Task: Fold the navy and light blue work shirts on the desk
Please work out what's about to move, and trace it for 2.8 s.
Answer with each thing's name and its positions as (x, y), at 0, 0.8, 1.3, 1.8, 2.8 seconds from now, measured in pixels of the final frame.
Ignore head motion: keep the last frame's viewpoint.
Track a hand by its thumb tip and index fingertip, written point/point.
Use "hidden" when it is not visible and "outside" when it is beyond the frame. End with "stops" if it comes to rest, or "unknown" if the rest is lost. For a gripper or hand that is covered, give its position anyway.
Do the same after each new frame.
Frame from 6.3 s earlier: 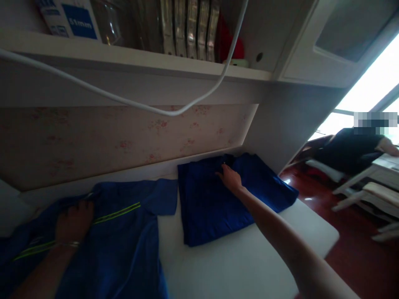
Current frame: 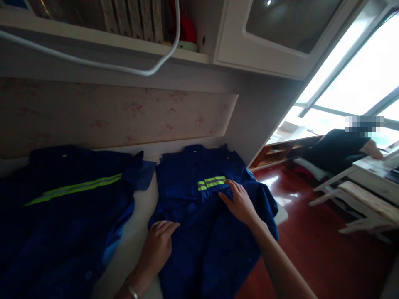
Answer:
navy work shirt with wide reflective stripe: (209, 223) (200, 226) (177, 273) outside (81, 233)
right hand: (221, 194)/(221, 189) (244, 178)/(242, 177) (246, 171)/(248, 168) (137, 125)/(142, 124) unknown

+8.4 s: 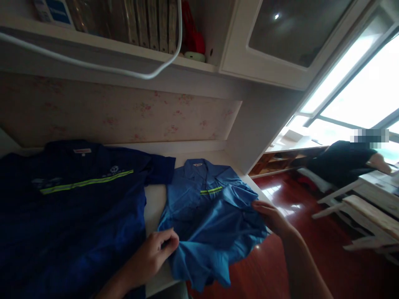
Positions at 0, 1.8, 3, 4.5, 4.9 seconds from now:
light blue work shirt: (212, 220) (63, 232) (66, 265) (76, 230) (71, 233)
left hand: (179, 237)/(178, 250) outside outside (51, 157)/(47, 155) (63, 164)/(51, 153)
right hand: (250, 203)/(248, 208) (149, 158)/(157, 156) (130, 291)/(137, 298) (108, 212)/(110, 205) (90, 219)/(95, 208)

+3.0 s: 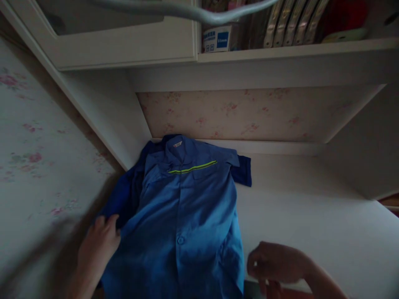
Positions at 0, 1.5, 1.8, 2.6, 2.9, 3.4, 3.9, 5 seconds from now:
light blue work shirt: (181, 220) (181, 199) (182, 200) (181, 210) stops
left hand: (123, 224)/(123, 217) (168, 145)/(165, 144) (174, 150)/(168, 142) (164, 161)/(165, 158) (191, 184)/(190, 177) stops
right hand: (246, 267)/(249, 277) (206, 193)/(204, 187) (198, 195)/(196, 187) (233, 198)/(230, 192) (248, 199)/(247, 192) stops

